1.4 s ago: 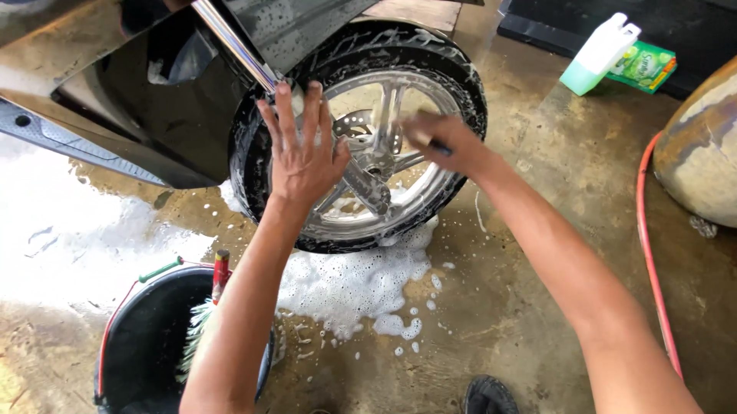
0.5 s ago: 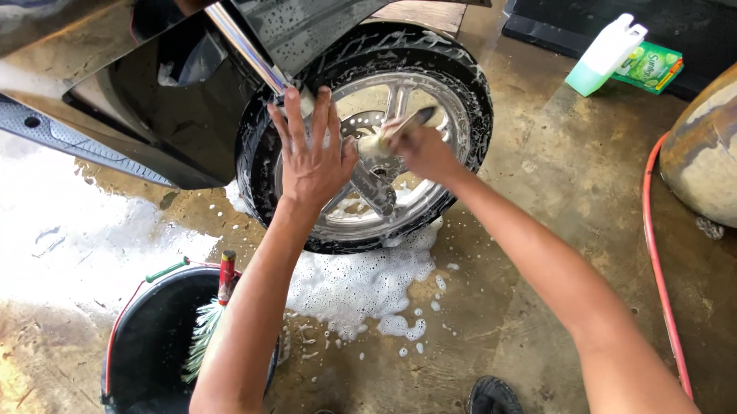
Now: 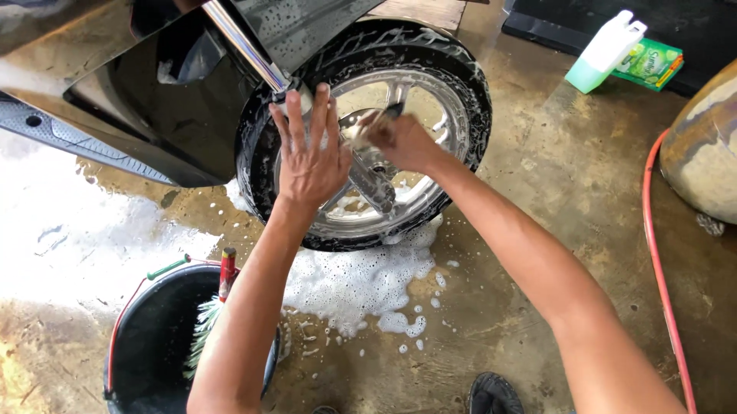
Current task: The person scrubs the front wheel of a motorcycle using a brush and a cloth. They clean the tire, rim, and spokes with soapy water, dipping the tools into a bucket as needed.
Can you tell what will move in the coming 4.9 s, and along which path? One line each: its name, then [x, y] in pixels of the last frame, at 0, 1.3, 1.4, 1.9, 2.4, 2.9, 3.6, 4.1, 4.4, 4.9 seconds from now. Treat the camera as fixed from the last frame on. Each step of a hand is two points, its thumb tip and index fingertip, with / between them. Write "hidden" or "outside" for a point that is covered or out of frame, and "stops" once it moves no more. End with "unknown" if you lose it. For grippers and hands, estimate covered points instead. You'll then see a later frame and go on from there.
small wooden paintbrush with black tip: [375, 122] [386, 116] [381, 121] [404, 114] [412, 139] [405, 142] [416, 144] [411, 189] [392, 155] [404, 153]
left hand: [340, 141]/[331, 97] [326, 105]/[269, 90] [318, 100]/[264, 87] [323, 103]/[268, 90] [324, 110]/[269, 94] [329, 124]/[265, 91] [370, 194]/[354, 176] [347, 160]/[342, 151] [314, 143]/[346, 140] [331, 146]/[328, 136]
right hand: [366, 141]/[377, 145] [378, 139]/[390, 136] [366, 149]/[372, 148] [398, 114]/[395, 105] [395, 144]/[394, 143] [406, 155]/[393, 140] [398, 151]/[396, 173] [389, 199]/[385, 194] [366, 163]/[362, 149] [379, 161]/[377, 150]

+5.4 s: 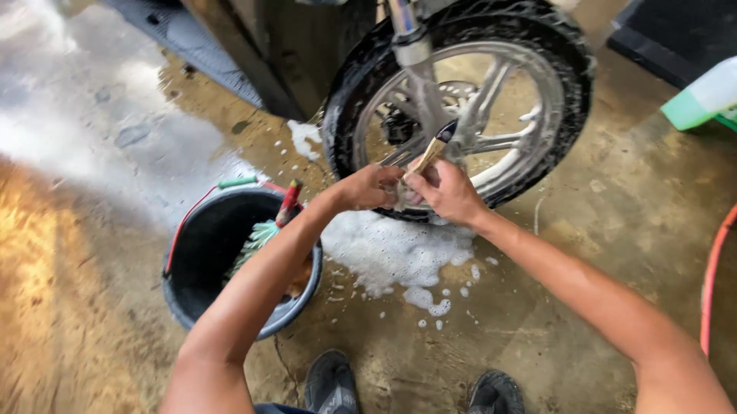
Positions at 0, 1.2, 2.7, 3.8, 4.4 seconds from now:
orange washing cloth: [299, 279] [293, 274] [458, 79] [425, 103] [429, 70]
left hand: [395, 204]/[410, 185] [303, 277]/[298, 278] [422, 76]/[401, 12] [405, 22]/outside [403, 73]/[397, 15]
right hand: [403, 175]/[404, 173] [311, 261]/[311, 254] [429, 114]/[445, 58] [418, 110]/[423, 120] [423, 102]/[426, 84]

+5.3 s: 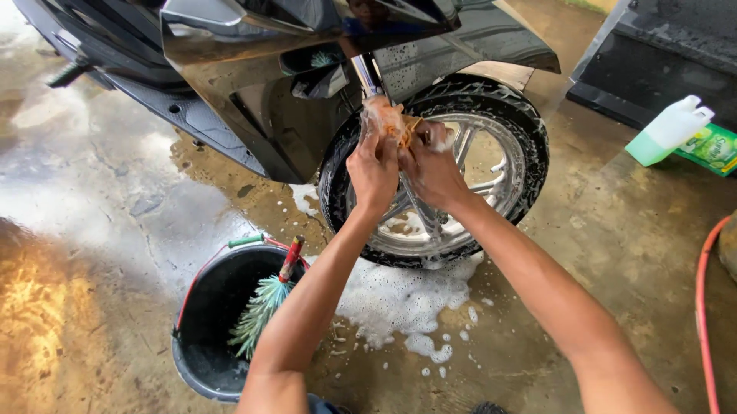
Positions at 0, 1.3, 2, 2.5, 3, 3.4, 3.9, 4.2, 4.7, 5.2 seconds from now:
orange washing cloth: [391, 122] [394, 116] [400, 146] [399, 135] [432, 202] [401, 130] [416, 179] [400, 123] [420, 201] [418, 202]
left hand: [388, 145]/[374, 123] [394, 132]/[380, 106] [407, 164]/[390, 147] [393, 132]/[378, 129] [427, 198]/[412, 194] [389, 131]/[383, 133] [415, 168]/[400, 164] [394, 119]/[379, 103] [404, 129]/[362, 105] [398, 132]/[369, 118]
right hand: [397, 150]/[407, 151] [416, 146]/[419, 136] [415, 172]/[416, 166] [401, 166]/[412, 120] [443, 203]/[430, 176] [414, 138]/[409, 114] [406, 200]/[419, 169] [400, 136]/[410, 112] [418, 199]/[423, 167] [411, 216]/[421, 176]

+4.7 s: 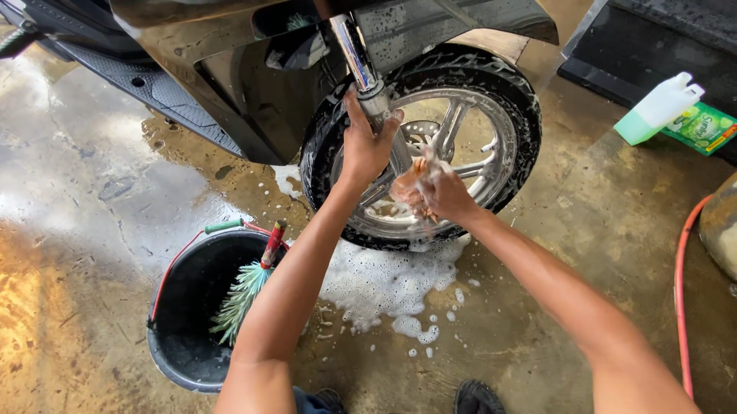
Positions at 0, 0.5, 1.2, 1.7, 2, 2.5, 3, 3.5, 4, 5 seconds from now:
orange washing cloth: [415, 186] [412, 188] [423, 184] [420, 168] [433, 184] [429, 197] [435, 185] [430, 186] [428, 198] [434, 185]
left hand: [397, 111]/[351, 85] [391, 115]/[358, 99] [401, 134]/[373, 118] [407, 150]/[397, 153] [408, 157]/[405, 179] [410, 165]/[396, 177] [425, 164]/[403, 155] [422, 179]/[421, 192] [423, 174]/[416, 170] [393, 113]/[382, 107]
right hand: [413, 185]/[417, 151] [406, 202]/[416, 160] [425, 191]/[427, 179] [414, 178]/[413, 176] [432, 193]/[427, 210] [435, 199]/[443, 202] [430, 193]/[429, 180] [420, 193]/[423, 195] [423, 191]/[434, 181] [425, 191]/[424, 194]

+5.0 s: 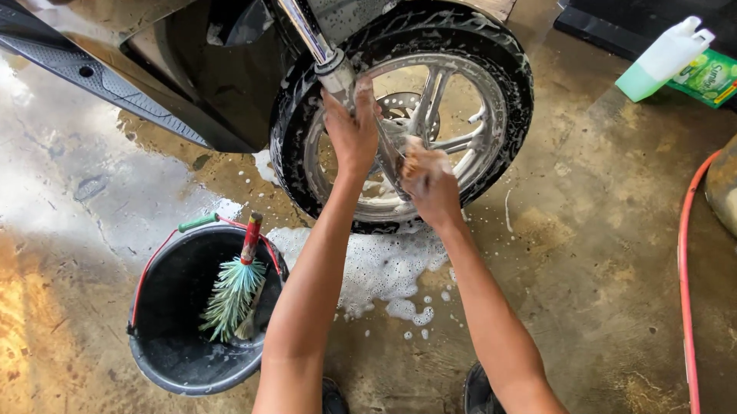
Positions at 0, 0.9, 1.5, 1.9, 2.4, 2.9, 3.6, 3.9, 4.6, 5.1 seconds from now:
orange washing cloth: [419, 163] [425, 116] [435, 91] [442, 81] [422, 128] [424, 127] [417, 121] [382, 103] [431, 116] [421, 119]
left hand: [363, 87]/[351, 81] [382, 119]/[337, 101] [390, 103]/[316, 58] [373, 119]/[319, 69] [346, 132]/[320, 62] [337, 130]/[323, 64] [318, 122]/[327, 68] [327, 124]/[328, 68] [390, 142]/[392, 105] [386, 158]/[388, 116]
right hand: [410, 170]/[409, 173] [410, 135]/[403, 114] [427, 91]/[434, 90] [454, 62]/[454, 67] [410, 126]/[426, 114] [412, 141]/[416, 121] [422, 132]/[426, 119] [388, 113]/[380, 97] [433, 127]/[441, 113] [409, 123]/[418, 111]

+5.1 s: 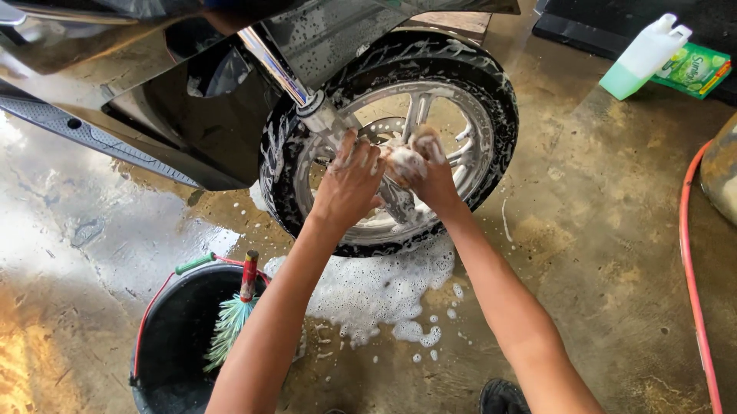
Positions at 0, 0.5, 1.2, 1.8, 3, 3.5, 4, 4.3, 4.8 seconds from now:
orange washing cloth: [409, 159] [422, 173] [436, 188] [445, 176] [479, 119] [472, 105] [487, 172] [514, 150] [476, 101]
right hand: [397, 163]/[405, 151] [413, 176]/[420, 184] [430, 175]/[426, 184] [441, 173]/[437, 181] [464, 136]/[452, 125] [441, 92]/[453, 103] [458, 167]/[484, 160] [496, 124]/[505, 121] [463, 102]/[482, 82]

